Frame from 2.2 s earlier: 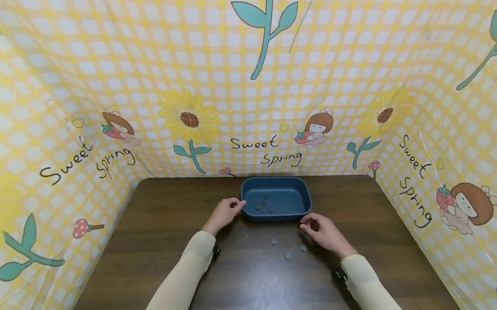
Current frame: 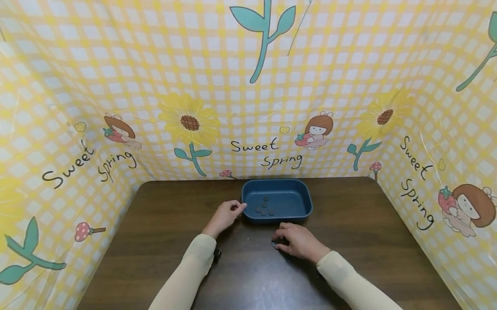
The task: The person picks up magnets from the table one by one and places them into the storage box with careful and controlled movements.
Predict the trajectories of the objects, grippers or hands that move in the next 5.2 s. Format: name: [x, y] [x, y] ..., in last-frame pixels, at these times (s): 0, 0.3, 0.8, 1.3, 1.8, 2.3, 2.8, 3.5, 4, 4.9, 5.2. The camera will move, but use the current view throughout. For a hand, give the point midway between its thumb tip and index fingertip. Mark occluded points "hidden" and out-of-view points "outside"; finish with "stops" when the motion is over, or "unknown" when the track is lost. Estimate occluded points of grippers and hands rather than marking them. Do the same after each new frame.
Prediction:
small round dark magnet: [274, 245] [274, 244] [274, 244] [276, 246] [274, 243] [274, 229] [277, 213] [277, 202] [276, 203] [277, 208] [277, 209]
right hand: [266, 243] [266, 243] [266, 242] [268, 244] [266, 242] [266, 229] [270, 213] [270, 202] [269, 202] [270, 208] [270, 208]

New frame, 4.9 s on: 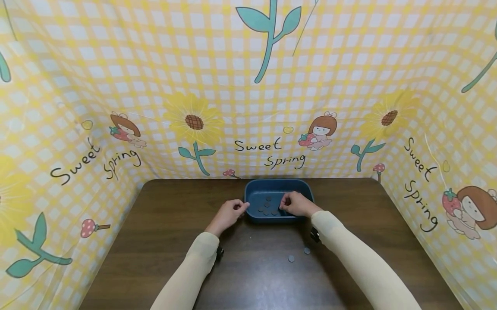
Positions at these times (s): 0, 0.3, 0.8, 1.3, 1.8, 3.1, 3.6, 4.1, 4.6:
right hand: [273, 207] [273, 207] [275, 207] [273, 202] [274, 200] [283, 231] [281, 246] [282, 254] [281, 254]

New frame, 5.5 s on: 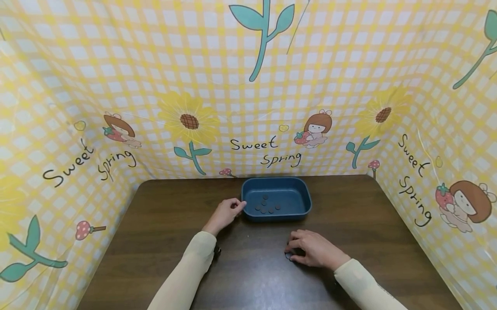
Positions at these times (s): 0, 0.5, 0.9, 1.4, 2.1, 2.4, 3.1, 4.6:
small round dark magnet: [288, 256] [288, 254] [289, 255] [288, 252] [282, 230] [281, 220] [277, 203] [276, 198]
right hand: [279, 254] [280, 253] [281, 253] [278, 249] [274, 229] [273, 219] [270, 203] [269, 197]

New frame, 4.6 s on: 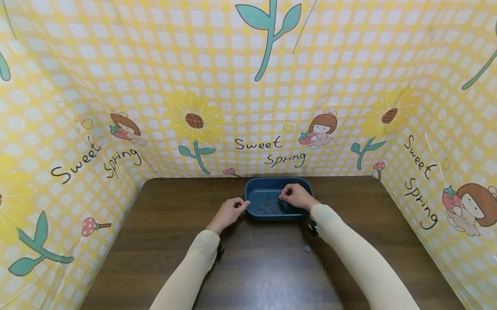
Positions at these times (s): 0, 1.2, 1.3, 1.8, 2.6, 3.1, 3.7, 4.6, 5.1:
right hand: [273, 197] [276, 199] [277, 199] [277, 199] [275, 195] [276, 196] [278, 200] [289, 219] [294, 234]

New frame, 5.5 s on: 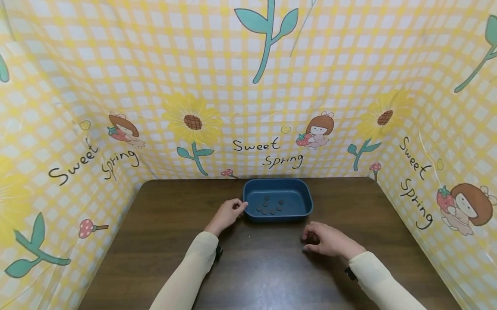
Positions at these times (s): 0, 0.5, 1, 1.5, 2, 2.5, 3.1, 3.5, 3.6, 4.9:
small round dark magnet: [304, 250] [304, 250] [305, 249] [304, 249] [305, 249] [306, 249] [306, 250] [303, 246] [301, 245] [289, 210]
right hand: [294, 242] [296, 248] [295, 248] [296, 248] [296, 248] [297, 247] [298, 247] [295, 244] [293, 243] [282, 210]

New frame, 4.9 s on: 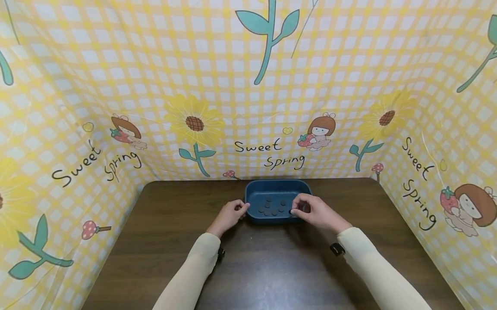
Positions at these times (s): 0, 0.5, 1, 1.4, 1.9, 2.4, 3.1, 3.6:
small round dark magnet: [290, 211] [289, 202] [287, 200] [286, 201] [286, 205] stops
right hand: [283, 211] [282, 201] [280, 199] [279, 200] stops

